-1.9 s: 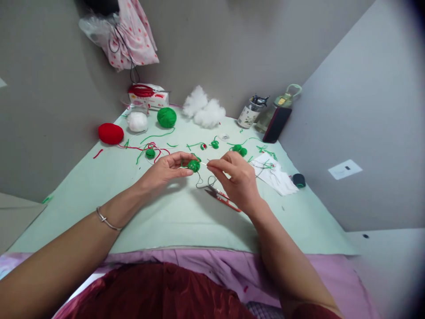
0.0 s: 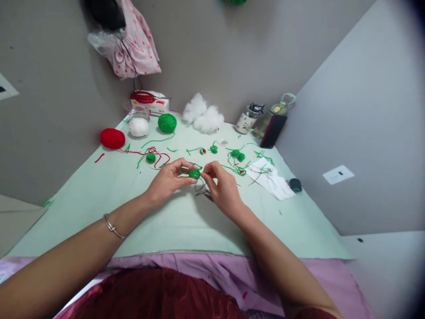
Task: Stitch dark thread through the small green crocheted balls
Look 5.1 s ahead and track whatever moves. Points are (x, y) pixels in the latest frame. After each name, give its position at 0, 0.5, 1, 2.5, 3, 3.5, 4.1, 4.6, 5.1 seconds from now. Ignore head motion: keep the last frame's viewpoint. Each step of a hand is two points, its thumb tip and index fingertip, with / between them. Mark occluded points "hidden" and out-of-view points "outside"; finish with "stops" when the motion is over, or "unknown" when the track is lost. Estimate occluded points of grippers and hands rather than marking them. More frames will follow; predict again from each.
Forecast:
small green crocheted ball: (195, 175) (190, 174) (186, 167) (194, 170) (193, 168) (185, 156) (188, 159) (188, 159) (190, 163)
sewing needle with dark thread: (201, 172) (208, 165) hidden (202, 171) (194, 171) (199, 174) (198, 167) stops
left hand: (199, 180)/(195, 171) (194, 179)/(191, 172) (192, 172)/(184, 164) (195, 178)/(194, 163) (193, 175)/(195, 163) (185, 158)/(182, 152) (190, 164)/(186, 154) (190, 164)/(187, 154) (193, 165)/(189, 161)
right hand: (204, 173)/(205, 177) (221, 155)/(218, 164) (314, 143)/(313, 135) (198, 174)/(200, 178) (196, 176)/(198, 181) (203, 168)/(199, 171) (206, 168)/(202, 171) (204, 171)/(201, 175) (200, 172)/(197, 175)

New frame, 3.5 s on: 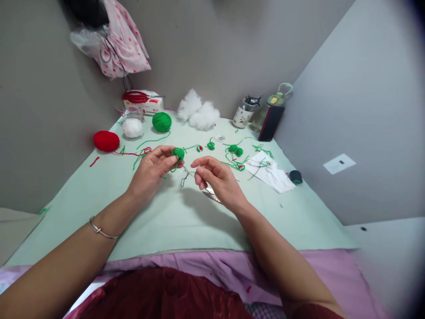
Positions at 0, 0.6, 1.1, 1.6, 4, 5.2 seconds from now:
small green crocheted ball: (179, 154) (182, 158) (181, 157) (184, 161) (186, 164) (181, 160)
sewing needle with dark thread: (193, 172) (193, 165) (191, 165) (191, 167) (388, 92) (190, 169)
left hand: (178, 157)/(176, 151) (184, 162)/(180, 153) (184, 162)/(181, 153) (186, 163)/(183, 159) (186, 167)/(188, 159) (180, 162)/(183, 154)
right hand: (196, 166)/(193, 169) (201, 166)/(197, 169) (199, 169)/(196, 173) (194, 170)/(192, 174) (317, 114)/(305, 126) (195, 171)/(192, 176)

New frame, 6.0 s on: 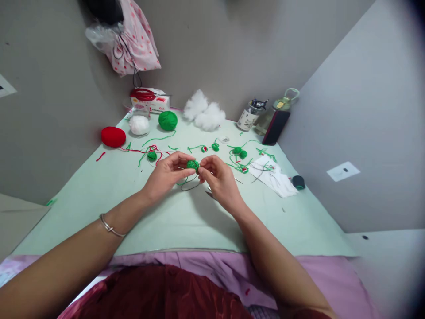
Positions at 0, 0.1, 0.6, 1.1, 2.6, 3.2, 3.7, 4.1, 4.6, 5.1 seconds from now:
sewing needle with dark thread: (199, 167) (199, 167) (211, 157) (370, 93) (203, 170) (201, 167) (200, 165) stops
left hand: (196, 171)/(194, 161) (197, 171)/(194, 161) (198, 174)/(197, 165) (198, 176)/(197, 165) (198, 176)/(196, 165) (197, 177)/(194, 174) (187, 168)/(187, 162) (194, 172)/(191, 162) (198, 176)/(202, 162) (189, 168)/(191, 161)
right hand: (198, 169)/(201, 169) (199, 169)/(200, 169) (219, 154)/(221, 158) (348, 110)/(315, 119) (205, 168)/(205, 170) (202, 172)/(193, 173) unknown

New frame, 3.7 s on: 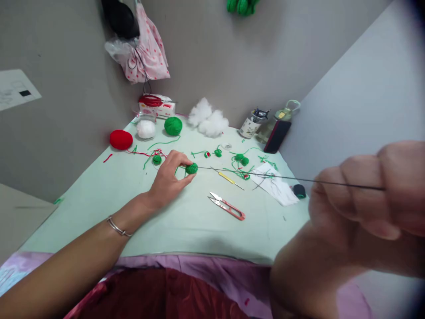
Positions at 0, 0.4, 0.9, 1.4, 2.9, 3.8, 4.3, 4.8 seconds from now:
small green crocheted ball: (192, 168) (196, 171) (204, 173) (194, 167) (193, 163) (197, 170) (200, 179) (201, 174)
sewing needle with dark thread: (205, 170) (204, 168) (204, 169) (204, 170) (200, 172) (202, 171) (251, 154) (283, 126)
left hand: (192, 172)/(192, 167) (199, 176)/(197, 167) (203, 181)/(207, 167) (193, 173)/(196, 166) (198, 169)/(191, 160) (201, 176)/(197, 170) (200, 184)/(201, 178) (202, 183)/(201, 171)
right hand: outside/(413, 161) (205, 171)/(201, 170) (208, 167)/(207, 184) (204, 173)/(204, 178) (205, 176)/(201, 181) (204, 174)/(202, 175) (255, 141)/(255, 154) (274, 133)/(275, 140)

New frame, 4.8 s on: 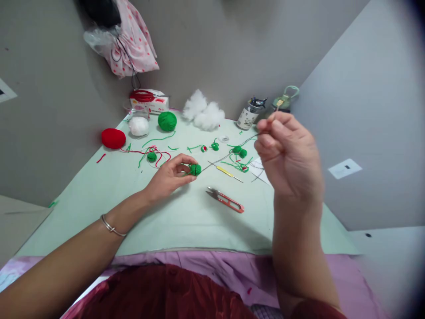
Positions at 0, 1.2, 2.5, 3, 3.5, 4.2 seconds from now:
small green crocheted ball: (195, 169) (190, 164) (200, 178) (198, 171) (197, 169) (200, 173)
sewing needle with dark thread: (276, 111) (196, 170) (294, 99) (215, 164) (209, 170) (207, 174)
left hand: (197, 178)/(196, 166) (195, 170)/(188, 162) (201, 187)/(203, 177) (198, 171)/(203, 165) (199, 172)/(199, 165) (200, 176)/(201, 170)
right hand: (267, 120)/(268, 127) (197, 175)/(197, 179) (299, 94)/(289, 116) (222, 157)/(223, 162) (211, 170)/(209, 174) (207, 174)/(208, 178)

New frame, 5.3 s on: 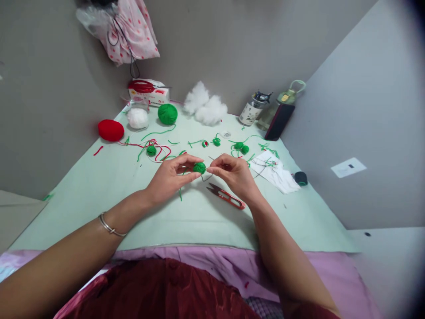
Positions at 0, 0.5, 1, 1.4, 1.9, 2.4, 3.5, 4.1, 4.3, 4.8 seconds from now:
sewing needle with dark thread: (207, 169) (207, 168) (208, 171) (209, 170) (212, 175) (202, 167) (222, 158) (207, 167) (207, 169) (210, 172)
left hand: (203, 175)/(203, 164) (204, 174)/(204, 163) (204, 176)/(205, 166) (204, 177)/(204, 165) (206, 180)/(210, 171) (203, 171)/(199, 165) (202, 170)/(201, 162) (203, 172)/(200, 162) (203, 174)/(203, 163) (204, 177)/(205, 167)
right hand: (204, 168)/(213, 173) (209, 169)/(208, 172) (206, 171)/(210, 174) (208, 171)/(211, 174) (211, 175)/(214, 177) (204, 167)/(202, 169) (228, 154)/(226, 157) (216, 166)/(209, 171) (213, 169)/(208, 172) (209, 172)/(213, 174)

